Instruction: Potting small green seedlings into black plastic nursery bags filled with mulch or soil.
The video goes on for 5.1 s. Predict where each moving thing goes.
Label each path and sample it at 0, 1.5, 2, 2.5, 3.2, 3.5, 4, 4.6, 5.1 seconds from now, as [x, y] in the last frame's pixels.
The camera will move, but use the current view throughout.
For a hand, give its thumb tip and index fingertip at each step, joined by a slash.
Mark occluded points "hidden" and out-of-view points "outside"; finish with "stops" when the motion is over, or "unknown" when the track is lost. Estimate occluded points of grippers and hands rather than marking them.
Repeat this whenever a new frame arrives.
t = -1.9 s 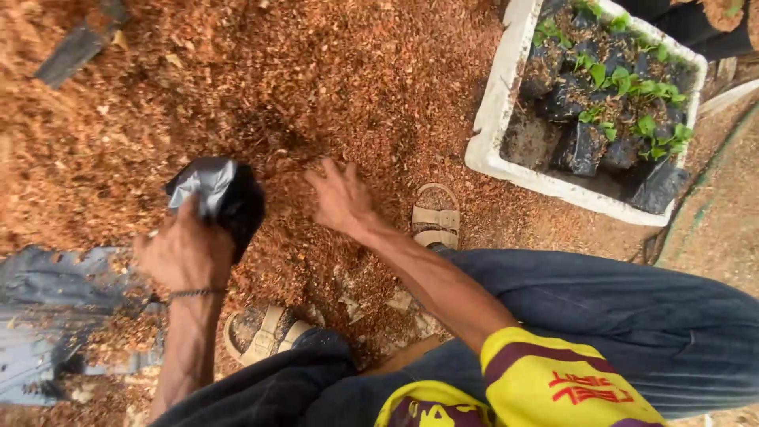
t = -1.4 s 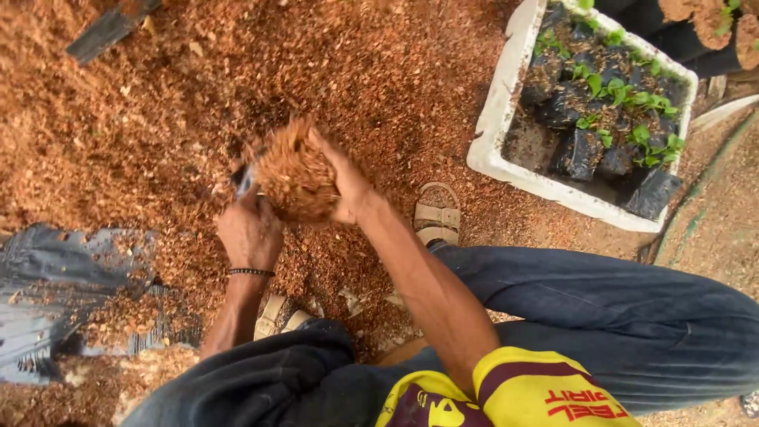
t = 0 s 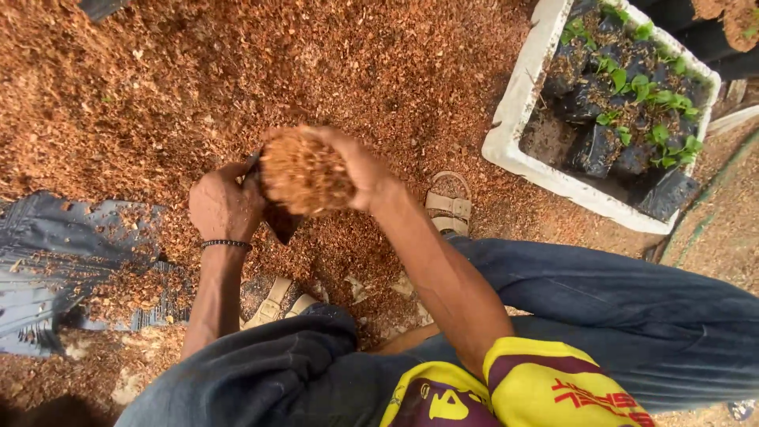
black plastic nursery bag: [280, 204] [295, 199] [282, 185] [287, 190] [287, 174] [303, 192] [284, 198] [284, 200] [278, 186]
left hand: [246, 173]/[248, 170] [258, 195]/[239, 181] [244, 177]/[223, 150] [251, 196]/[215, 172] [279, 181]/[234, 171] [269, 177]/[267, 151] [257, 210]/[234, 186] [234, 173]/[242, 155] [269, 203]/[239, 173]
right hand: [311, 139]/[284, 151] [295, 194]/[290, 199] [265, 188]/[258, 193] [288, 200]/[286, 206] [301, 208]/[295, 212] [377, 268]/[346, 255] [349, 144]/[365, 79] [280, 155]/[270, 163] [307, 95]/[285, 46]

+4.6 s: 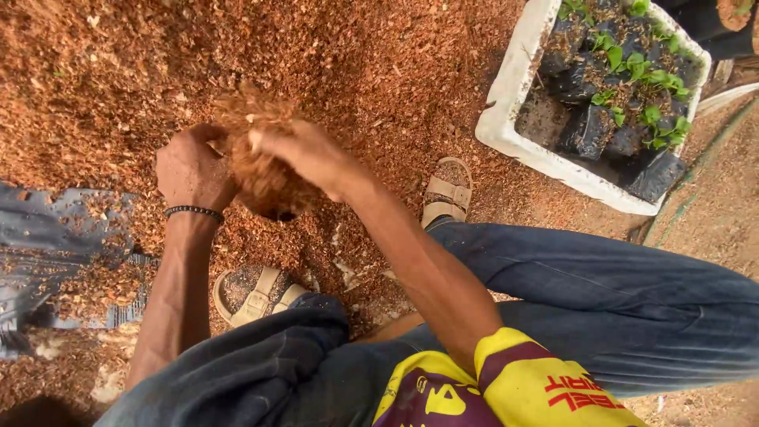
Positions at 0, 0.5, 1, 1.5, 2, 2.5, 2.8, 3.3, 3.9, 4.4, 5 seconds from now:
black plastic nursery bag: [268, 184] [260, 168] [282, 170] [277, 163] [284, 155] [272, 154] [251, 167] [268, 169] stops
small black plastic seedling bag: [572, 82] [572, 82] [572, 82] [572, 82] [572, 82] [572, 82] [572, 82] [574, 89] [577, 97] [230, 133] [222, 131]
broad-leaved green seedling with root ball: hidden hidden hidden hidden hidden hidden hidden hidden [575, 62] [243, 62] [248, 73]
small green seedling with root ball: hidden hidden hidden hidden hidden hidden hidden hidden [560, 55] [213, 62] [222, 65]
left hand: [215, 156]/[222, 136] [252, 187]/[219, 155] [222, 138]/[204, 114] [265, 205]/[238, 192] [260, 172]/[214, 142] [241, 139]/[202, 110] [240, 188]/[206, 171] [184, 209]/[160, 199] [257, 167]/[242, 148] [161, 135]/[232, 105] [172, 140]/[202, 120]
right hand: [260, 135]/[251, 144] [288, 69]/[261, 13] [317, 164]/[312, 123] [276, 193]/[268, 195] [316, 123]/[307, 125] [317, 177]/[319, 151] [245, 160]/[246, 154] [508, 75]/[522, 72] [504, 108]/[544, 115] [236, 166]/[235, 110] [212, 158]/[224, 89]

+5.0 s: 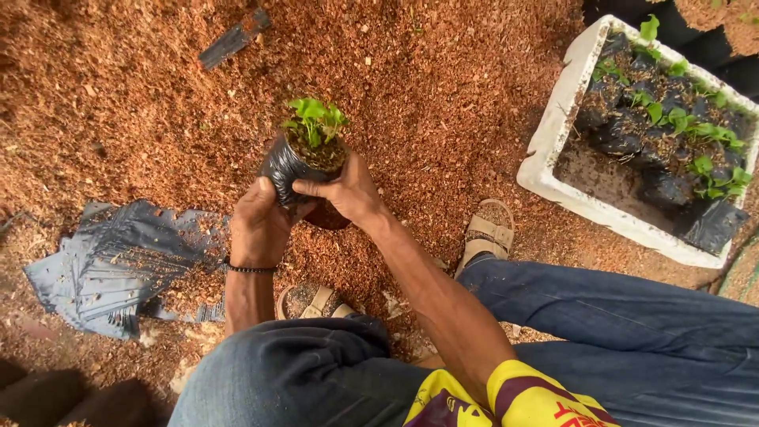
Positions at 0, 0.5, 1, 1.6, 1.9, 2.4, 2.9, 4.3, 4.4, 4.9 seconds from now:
small black plastic seedling bag: [299, 168] [399, 145] [602, 107] [204, 133] hidden hidden hidden hidden hidden hidden
broad-leaved green seedling with root ball: [320, 128] [360, 118] [390, 101] [403, 125] [410, 127] [369, 132] [380, 115] [368, 120] [369, 123] [393, 121]
small green seedling with root ball: [302, 123] hidden hidden hidden hidden [328, 105] [337, 94] [304, 121] stops
left hand: [263, 177]/[285, 163] [282, 170]/[279, 123] [318, 143]/[348, 76] [84, 98]/[76, 96] outside [340, 121]/[340, 129] [335, 102]/[326, 101] [362, 141]/[349, 115] [358, 140]/[346, 121] [356, 139]/[344, 118]
right hand: [290, 190]/[303, 140] [344, 146]/[333, 119] [383, 92]/[362, 87] [420, 109]/[400, 97] [418, 110]/[402, 113] [368, 149]/[363, 99] [361, 138]/[364, 90] [349, 154]/[352, 103] [351, 151]/[349, 106] [366, 149]/[365, 101]

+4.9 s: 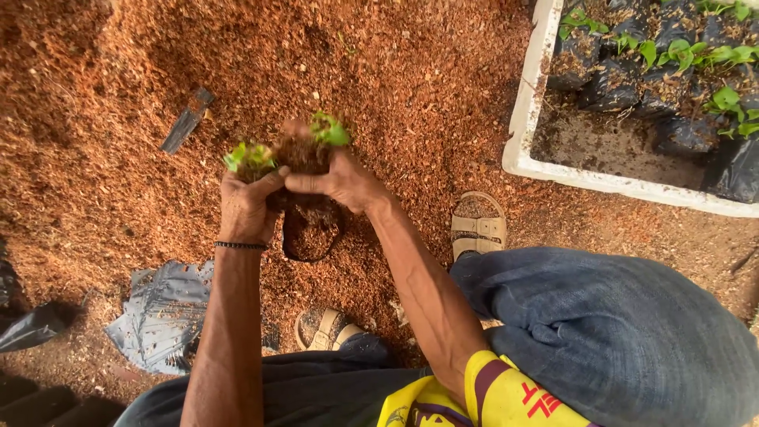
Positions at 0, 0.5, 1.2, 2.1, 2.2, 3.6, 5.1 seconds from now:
black plastic nursery bag: [312, 230] [312, 230] [312, 230] [312, 230] [312, 230] [286, 218] [310, 223]
broad-leaved green seedling with root ball: [320, 140] [349, 131] [298, 150] [315, 140] [316, 126] [252, 241] [200, 244]
small green seedling with root ball: [250, 164] [228, 231] [249, 240] stops
left hand: [283, 171]/[270, 154] [249, 224]/[213, 216] [332, 179]/[296, 140] [301, 143]/[315, 141] [299, 138]/[311, 141] [280, 212]/[278, 200] [289, 210]/[289, 202]
right hand: [293, 178]/[292, 129] [336, 162]/[344, 134] [323, 176]/[306, 136] [314, 126]/[317, 128] [317, 125]/[323, 116] [319, 231]/[297, 218] [253, 211]/[257, 173]

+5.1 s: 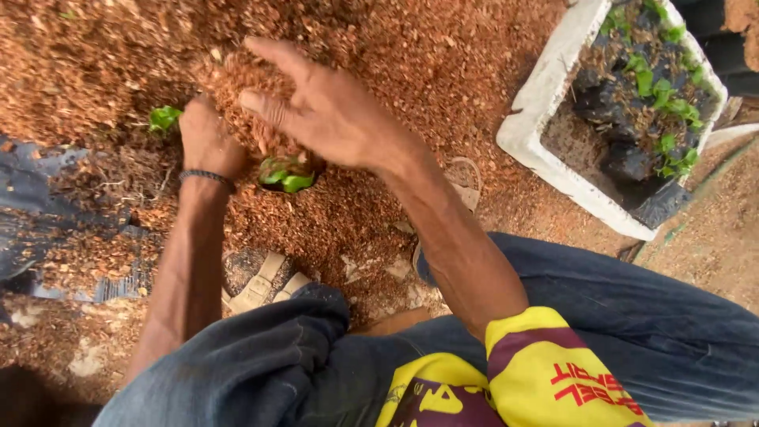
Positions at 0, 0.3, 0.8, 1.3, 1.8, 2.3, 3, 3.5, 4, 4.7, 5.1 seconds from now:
black plastic nursery bag: [282, 160] [288, 167] [292, 163] [293, 168] [293, 168] [293, 168] [293, 168] [285, 165] [281, 159] [283, 163] [272, 173]
left hand: [233, 128]/[230, 116] [243, 132]/[232, 114] [248, 123]/[251, 111] [311, 175]/[261, 108] [287, 153]/[281, 136] [276, 172]/[260, 145] [272, 189]/[271, 158] [253, 157]/[237, 117] [253, 170]/[250, 191] [250, 149]/[244, 114] [254, 155]/[221, 110]
right hand: [252, 122]/[253, 64] [344, 137]/[312, 87] [279, 131]/[272, 99] unknown

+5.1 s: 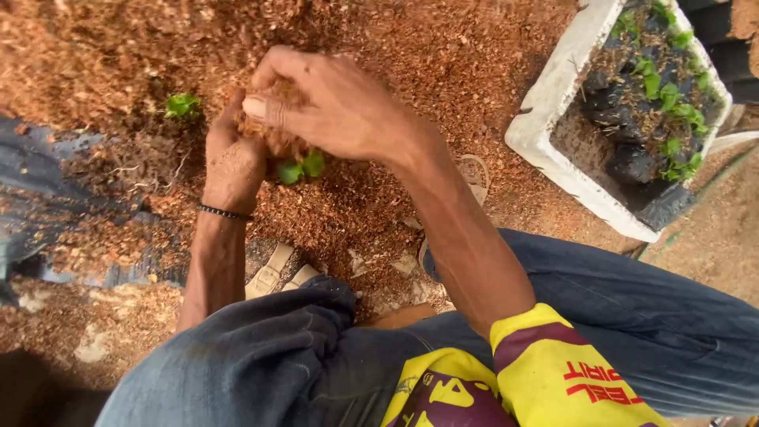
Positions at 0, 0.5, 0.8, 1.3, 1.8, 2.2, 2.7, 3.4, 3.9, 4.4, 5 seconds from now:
black plastic nursery bag: [291, 152] [323, 154] [323, 154] [323, 154] [323, 154] [323, 154] [323, 154] [241, 159] outside outside hidden
broad-leaved green seedling with root ball: [301, 166] [301, 166] [301, 166] [301, 166] [301, 166] [301, 166] [301, 166] [242, 193] outside outside hidden
left hand: [267, 138]/[235, 91] [305, 167]/[312, 120] [311, 150]/[293, 121] [309, 162]/[300, 128] [307, 147]/[312, 145] [283, 135]/[284, 117] [285, 133]/[260, 95] [252, 142]/[241, 117] outside outside [174, 285]/[169, 286]
right hand: [253, 119]/[262, 111] [350, 178]/[343, 134] [339, 144]/[342, 123] [340, 77]/[304, 61] [335, 128]/[301, 114] [367, 150]/[352, 138] [363, 143]/[362, 125] [379, 35]/[371, 21] [386, 16]/[377, 1] [340, 56]/[337, 36] [378, 99]/[375, 61]

